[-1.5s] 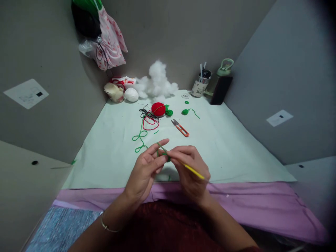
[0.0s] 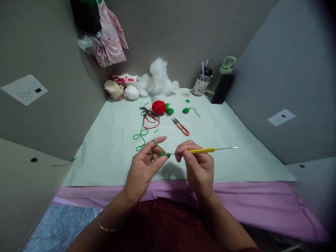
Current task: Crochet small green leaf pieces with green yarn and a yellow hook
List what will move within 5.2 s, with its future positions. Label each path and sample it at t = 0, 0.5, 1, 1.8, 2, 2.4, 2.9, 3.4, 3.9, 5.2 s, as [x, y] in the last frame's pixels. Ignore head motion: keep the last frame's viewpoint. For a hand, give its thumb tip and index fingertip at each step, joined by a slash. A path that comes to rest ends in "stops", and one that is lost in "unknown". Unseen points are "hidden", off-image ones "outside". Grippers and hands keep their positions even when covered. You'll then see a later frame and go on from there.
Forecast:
yellow-handled crochet hook: [201, 150] [197, 157] [194, 147] [197, 149] [198, 145] [204, 156] [183, 186] [198, 150] [205, 154] [194, 152]
left hand: [168, 154]/[165, 138] [170, 155]/[165, 137] [168, 153]/[167, 137] [170, 156]/[172, 143] [169, 155]/[169, 142] [167, 156]/[168, 143] [168, 153]/[166, 138] [168, 155]/[169, 141] [168, 155]/[166, 142] [169, 154]/[170, 143]
right hand: [184, 150]/[178, 153] [175, 155]/[169, 154] [182, 147]/[176, 148] [181, 149]/[176, 149] [186, 145]/[180, 149] [184, 155]/[177, 156] [171, 165]/[164, 160] [182, 148]/[176, 148] [186, 154]/[177, 153] [177, 150]/[171, 150]

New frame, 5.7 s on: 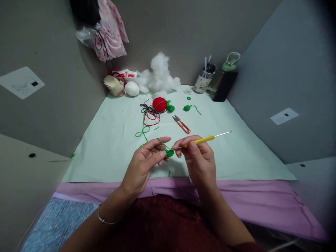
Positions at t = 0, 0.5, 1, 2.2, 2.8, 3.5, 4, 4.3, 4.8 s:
yellow-handled crochet hook: [201, 141] [182, 182] [197, 150] [201, 145] [198, 177] [185, 182] [204, 149] [198, 151] [202, 148]
green crochet leaf piece with working yarn: [169, 153] [168, 151] [169, 153] [166, 152] [163, 149] [163, 149] [165, 153] stops
left hand: [169, 150]/[170, 139] [169, 150]/[167, 133] [169, 151]/[168, 137] [167, 151]/[166, 139] [165, 151]/[164, 140] [167, 150]/[162, 136] [166, 151]/[166, 137] [172, 152]/[168, 134] [171, 154]/[166, 135]
right hand: [188, 141]/[180, 146] [171, 159]/[164, 155] [176, 150]/[169, 147] [185, 145]/[177, 148] [175, 163]/[167, 159] [168, 160]/[161, 156] [186, 148]/[179, 149] [180, 149]/[174, 150] [186, 147]/[180, 148]

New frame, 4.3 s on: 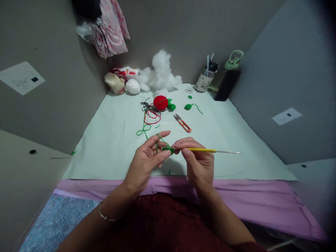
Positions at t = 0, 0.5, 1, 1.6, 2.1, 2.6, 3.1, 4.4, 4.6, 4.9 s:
yellow-handled crochet hook: [200, 150] [205, 147] [206, 168] [204, 159] [206, 162] [205, 166] [208, 155] [183, 178] [203, 146] [207, 155]
green crochet leaf piece with working yarn: [169, 150] [168, 151] [164, 148] [170, 150] [168, 150] [165, 151] [163, 149] [165, 148] [162, 146] [161, 147]
left hand: [174, 150]/[170, 132] [172, 152]/[167, 133] [168, 148]/[160, 132] [170, 148]/[164, 130] [168, 149]/[163, 131] [167, 149]/[159, 130] [166, 147]/[166, 133] [169, 146]/[169, 134] [167, 146]/[163, 130] [166, 146]/[167, 134]
right hand: [182, 148]/[176, 148] [188, 145]/[182, 146] [184, 157]/[177, 152] [185, 151]/[179, 149] [185, 156]/[177, 153] [181, 157]/[171, 156] [187, 151]/[179, 149] [173, 155]/[166, 149] [182, 148]/[174, 144] [181, 149]/[176, 146]

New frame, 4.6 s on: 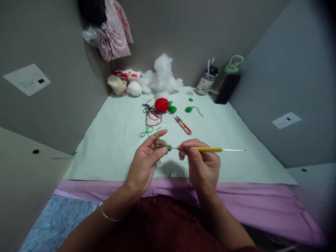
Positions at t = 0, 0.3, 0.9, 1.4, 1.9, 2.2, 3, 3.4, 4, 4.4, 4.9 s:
yellow-handled crochet hook: [207, 149] [210, 158] [205, 144] [211, 162] [201, 189] [204, 172] [211, 161] [201, 162] [201, 148] [201, 146] [213, 146]
green crochet leaf piece with working yarn: [166, 148] [165, 149] [172, 153] [168, 152] [167, 153] [171, 155] [167, 151] [168, 150] [170, 153] [170, 152] [166, 151]
left hand: [172, 148]/[167, 132] [171, 148]/[171, 136] [174, 153]/[172, 137] [171, 153]/[172, 140] [170, 155]/[170, 138] [173, 152]/[168, 134] [171, 148]/[171, 134] [174, 151]/[170, 134] [174, 151]/[174, 139] [172, 153]/[172, 140] [170, 150]/[170, 139]
right hand: [186, 150]/[178, 147] [185, 152]/[180, 148] [193, 143]/[186, 146] [187, 157]/[180, 156] [178, 167]/[171, 162] [182, 158]/[176, 156] [187, 154]/[180, 151] [178, 154]/[172, 149] [184, 146]/[179, 146] [188, 144]/[182, 146] [197, 144]/[190, 145]

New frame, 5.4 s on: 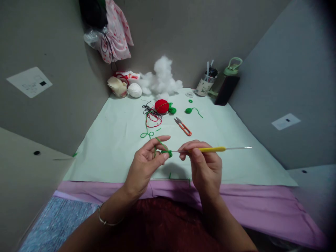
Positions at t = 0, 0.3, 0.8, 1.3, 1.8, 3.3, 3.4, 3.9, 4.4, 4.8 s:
yellow-handled crochet hook: [210, 150] [210, 150] [210, 154] [204, 175] [210, 153] [206, 153] [204, 157] [204, 151] [205, 147] [208, 173]
left hand: [171, 152]/[169, 137] [171, 153]/[169, 136] [171, 155]/[163, 127] [176, 154]/[165, 129] [175, 153]/[163, 128] [173, 153]/[168, 134] [175, 154]/[169, 134] [174, 153]/[172, 137] [173, 154]/[172, 139] [174, 154]/[170, 137]
right hand: [192, 148]/[186, 150] [192, 148]/[185, 150] [191, 151]/[183, 154] [184, 159]/[179, 154] [192, 151]/[185, 151] [189, 151]/[182, 151] [184, 153]/[178, 151] [188, 150]/[182, 150] [192, 147]/[185, 150] [183, 162]/[175, 157]

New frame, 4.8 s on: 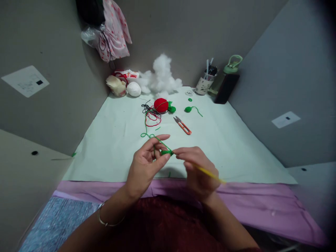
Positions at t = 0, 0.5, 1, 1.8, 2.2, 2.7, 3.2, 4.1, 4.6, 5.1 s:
yellow-handled crochet hook: [207, 172] [204, 156] [208, 153] [198, 152] [201, 144] [209, 152] [207, 157] [180, 180] [200, 150] [203, 147]
green crochet leaf piece with working yarn: [167, 153] [170, 152] [165, 151] [172, 155] [172, 155] [169, 155] [166, 153] [168, 152] [172, 156] [171, 160]
left hand: [172, 153]/[169, 136] [172, 151]/[170, 136] [169, 150]/[172, 139] [176, 155]/[174, 140] [171, 154]/[172, 140] [170, 155]/[171, 140] [169, 150]/[169, 137] [172, 150]/[172, 138] [175, 153]/[175, 142] [173, 155]/[176, 143]
right hand: [181, 161]/[173, 157] [185, 150]/[178, 149] [187, 151]/[181, 150] [182, 149]/[176, 150] [191, 143]/[183, 147] [190, 151]/[182, 152] [186, 152]/[179, 151] [171, 161]/[167, 153] [184, 148]/[177, 148] [191, 147]/[185, 149]

